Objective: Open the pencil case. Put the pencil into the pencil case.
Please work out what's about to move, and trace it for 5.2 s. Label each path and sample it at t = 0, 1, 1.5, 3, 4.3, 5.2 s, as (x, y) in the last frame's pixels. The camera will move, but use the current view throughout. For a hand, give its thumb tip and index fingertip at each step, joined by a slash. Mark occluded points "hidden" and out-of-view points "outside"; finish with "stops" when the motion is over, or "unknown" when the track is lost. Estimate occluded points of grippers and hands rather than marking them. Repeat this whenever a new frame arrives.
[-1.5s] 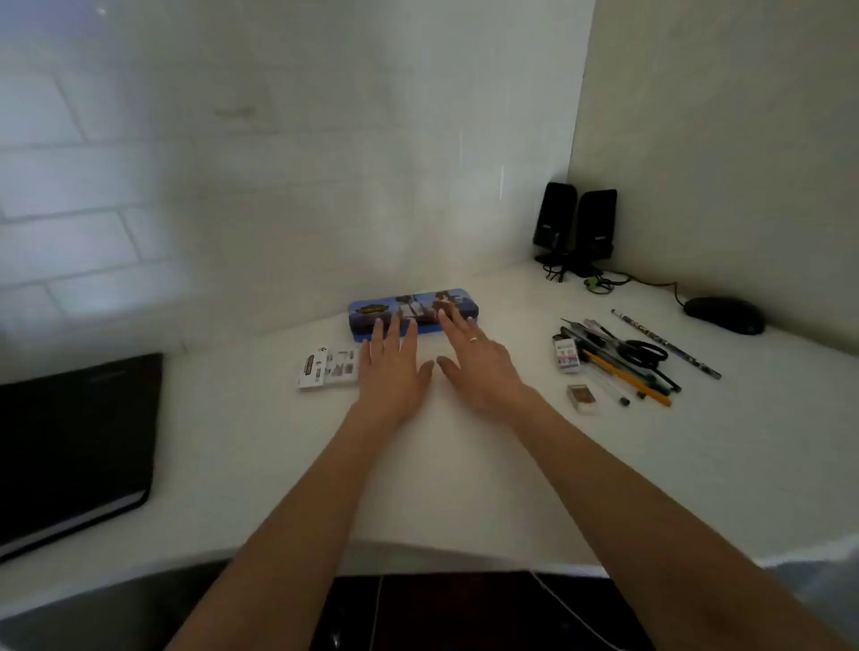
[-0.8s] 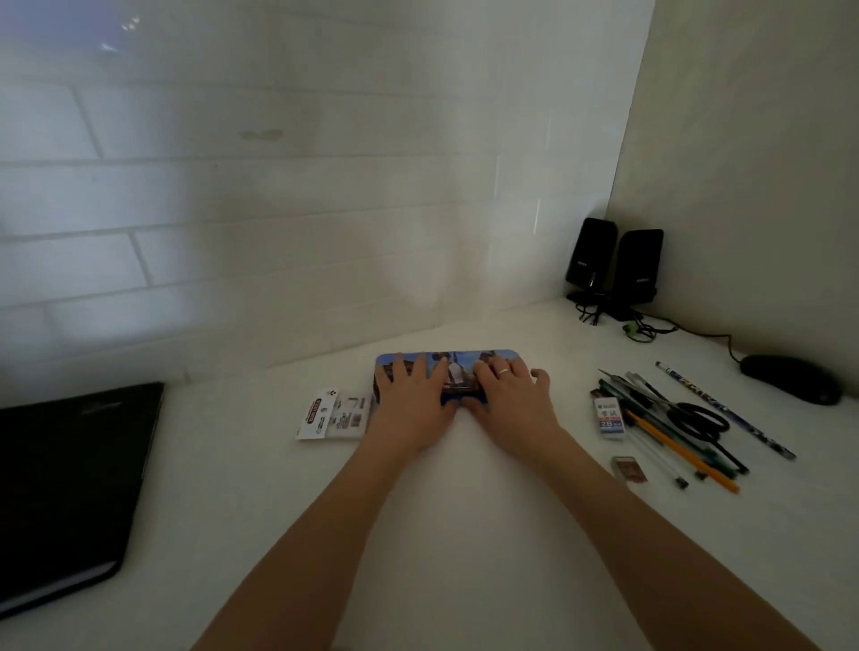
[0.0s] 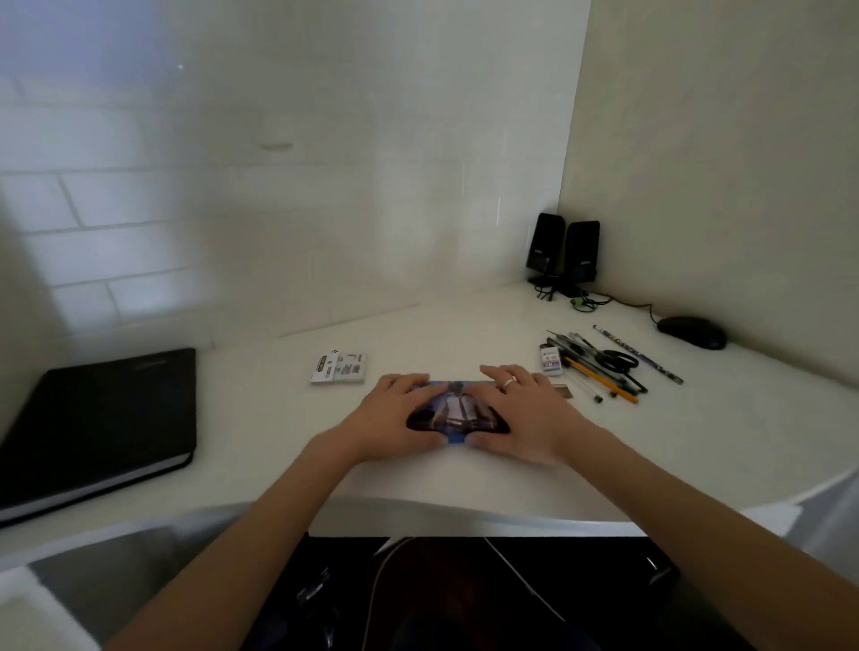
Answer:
blue tin pencil case: (458, 411) (467, 406) (463, 402) (458, 358) (472, 338) (472, 338)
green pencil: (595, 365) (595, 365) (595, 365) (595, 365) (595, 365) (573, 335)
left hand: (446, 435)/(444, 380) (378, 355)/(395, 370) (386, 364)/(385, 357) (397, 387)/(409, 379) (416, 372)/(423, 348) (411, 368)/(419, 345)
right hand: (467, 435)/(467, 384) (473, 343)/(474, 340) (468, 431)/(450, 417) (479, 438)/(476, 436) (590, 355)/(585, 354) (593, 344)/(590, 345)

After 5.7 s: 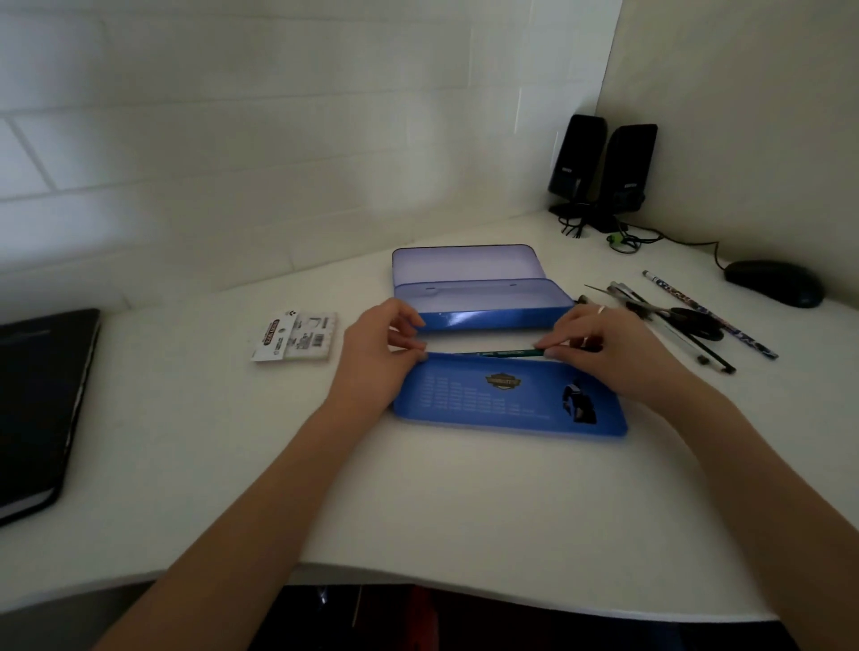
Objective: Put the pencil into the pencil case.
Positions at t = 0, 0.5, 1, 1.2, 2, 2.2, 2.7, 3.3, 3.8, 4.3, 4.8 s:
green pencil: (490, 353) (482, 372) (509, 378) (509, 376) (509, 372) (509, 372) (510, 372) (505, 371) stops
orange pencil: (645, 356) (645, 356) (645, 356) (645, 356) (639, 350) (642, 350) (627, 339) (508, 355) (487, 372) (501, 369) (501, 368)
left hand: (417, 355)/(418, 328) (438, 339)/(435, 333) (448, 369)/(456, 352) (448, 368)/(454, 353) (448, 366)/(455, 353) (448, 365)/(454, 354) (448, 364)/(454, 351) (419, 365)/(449, 335) (448, 364)/(462, 339) (439, 372)/(459, 349) (442, 373)/(461, 350)
right hand: (546, 350)/(532, 345) (527, 369)/(511, 362) (637, 309)/(635, 305) (635, 321)/(634, 319) (638, 333)/(632, 333) (639, 342)/(640, 337) (635, 339)/(645, 332) (542, 352)/(537, 350) (490, 376)/(499, 376) (544, 326)/(548, 329) (712, 313)/(696, 299)

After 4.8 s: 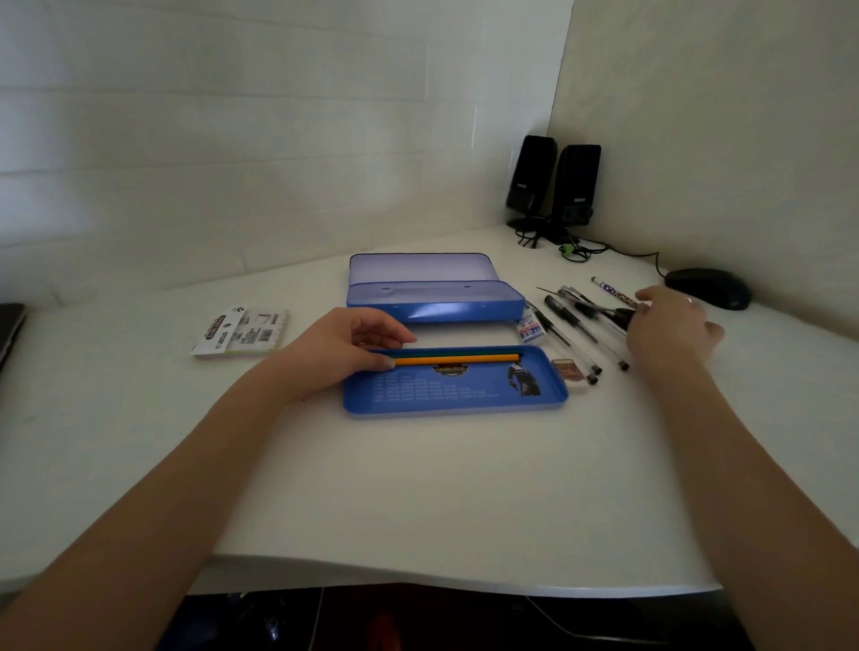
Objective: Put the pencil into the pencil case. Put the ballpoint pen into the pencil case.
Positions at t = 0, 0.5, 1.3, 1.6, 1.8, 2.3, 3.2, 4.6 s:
blue patterned pencil: (625, 299) (638, 314) (625, 293) (475, 315) (447, 355) (439, 365) stops
black-handled scissors: (615, 315) (615, 315) (615, 315) (615, 315) (615, 315) (615, 315) (584, 314) (612, 305)
right hand: (651, 311)/(637, 299) (666, 328)/(665, 305) (653, 323)/(651, 306) (546, 309)/(529, 311) (520, 339)/(505, 342) (487, 364)/(486, 362) (590, 303)/(582, 303) (611, 311)/(617, 302)

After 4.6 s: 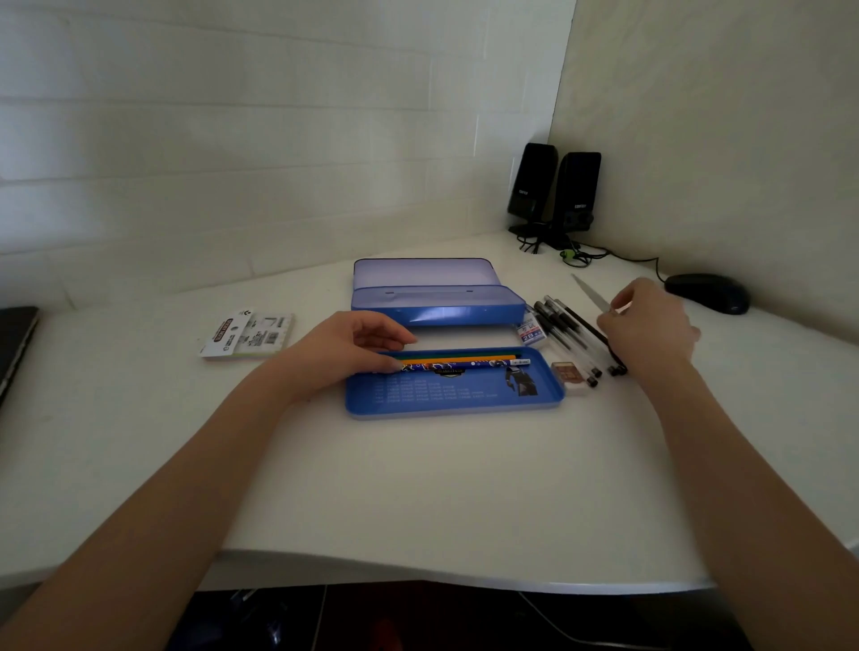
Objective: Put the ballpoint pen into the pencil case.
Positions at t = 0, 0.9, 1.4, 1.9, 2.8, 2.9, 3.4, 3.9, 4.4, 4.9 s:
black-handled scissors: (611, 309) (635, 341) hidden hidden hidden hidden hidden hidden hidden hidden
white pen: (588, 338) (588, 338) (588, 338) (588, 338) (593, 314) (595, 316) (590, 324) (583, 330) (570, 322) (516, 295)
left hand: (399, 369)/(412, 342) (400, 370)/(413, 342) (399, 370)/(411, 342) (391, 360)/(411, 341) (394, 345)/(404, 329) (394, 343)/(401, 327) (396, 345)/(405, 336) (396, 346)/(406, 337) (395, 346)/(407, 337) (391, 336)/(404, 331)
right hand: (611, 314)/(617, 306) (617, 332)/(618, 334) (565, 316)/(574, 321) (586, 320)/(575, 317) (611, 302)/(604, 299) (613, 319)/(606, 314) (602, 331)/(603, 329) (605, 329)/(613, 329) (590, 319)/(594, 322) (539, 297)/(532, 292)

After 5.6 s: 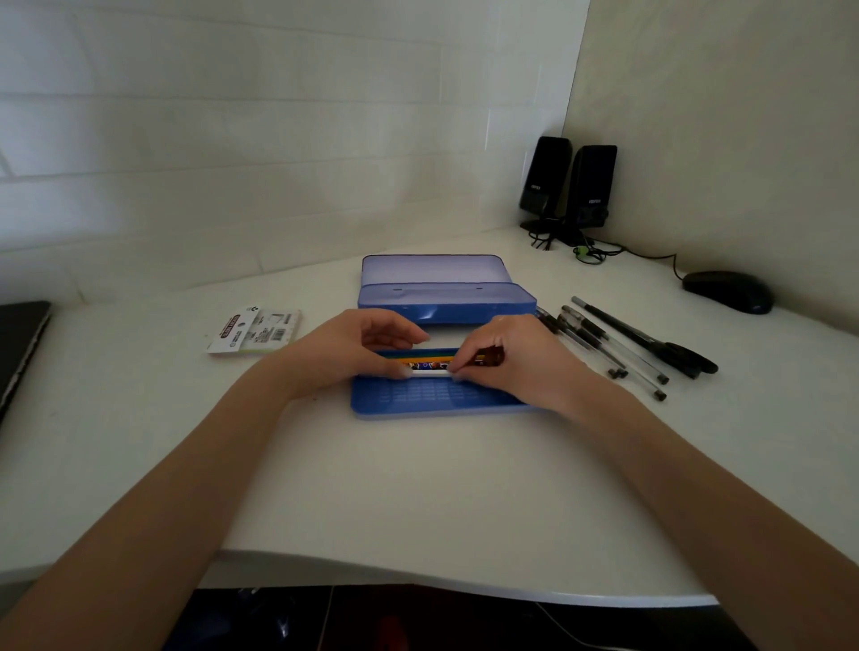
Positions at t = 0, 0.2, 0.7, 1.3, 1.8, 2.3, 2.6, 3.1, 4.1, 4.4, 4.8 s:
black pen with gray end: (634, 337) (634, 337) (634, 337) (612, 327) (613, 327) (605, 341) (605, 340) (512, 325) (440, 379) (442, 382) (449, 380)
left hand: (411, 377)/(425, 340) (409, 376)/(425, 340) (408, 374)/(422, 341) (408, 372)/(422, 340) (408, 371)/(423, 341) (408, 372)/(423, 341) (408, 372)/(424, 341) (422, 338)/(427, 327) (422, 352)/(433, 342) (419, 381)/(440, 356) (418, 383)/(441, 356)
right hand: (452, 372)/(445, 370) (450, 370)/(444, 368) (623, 311)/(619, 312) (619, 326)/(623, 322) (625, 320)/(623, 317) (605, 325)/(607, 327) (606, 330)/(611, 334) (504, 318)/(505, 316) (467, 374)/(483, 371) (452, 372)/(468, 369) (519, 297)/(525, 330)

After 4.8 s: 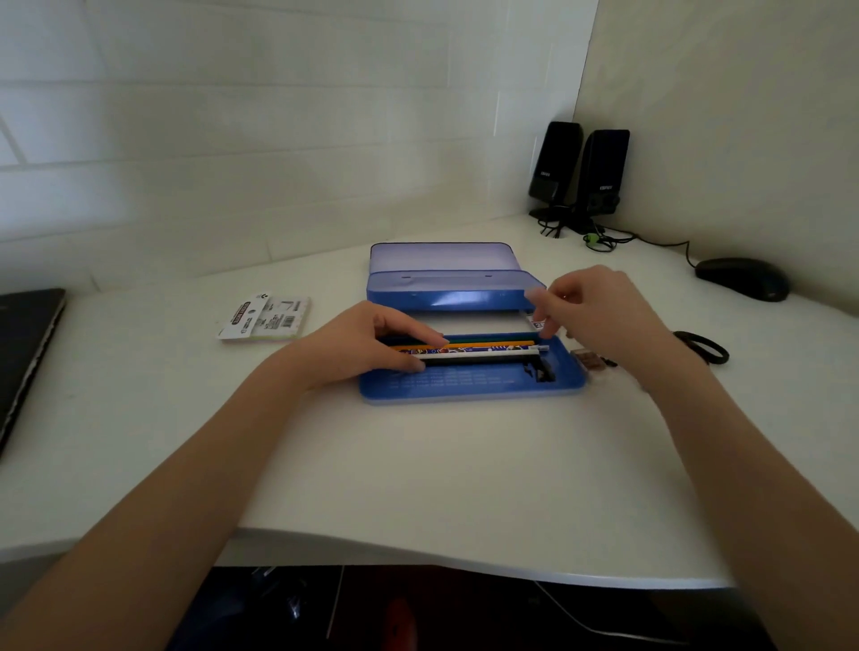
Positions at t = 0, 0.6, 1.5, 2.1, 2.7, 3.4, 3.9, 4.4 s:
clear pen with black cap: hidden hidden (611, 336) (481, 372) (459, 369) (455, 365) (447, 367) (410, 371)
clear pen with black grip: (616, 343) (616, 343) (616, 343) hidden hidden (587, 294) (485, 372) (442, 378)
left hand: (427, 369)/(450, 342) (425, 367)/(448, 342) (425, 367)/(448, 344) (419, 325)/(436, 326) (428, 365)/(441, 335) (424, 360)/(442, 336) stops
right hand: (529, 283)/(535, 316) (537, 285)/(545, 320) (609, 337)/(614, 330) (483, 372)/(470, 371) (549, 290)/(551, 287) (567, 289)/(563, 283) (464, 377)/(454, 368) (426, 387)/(432, 381)

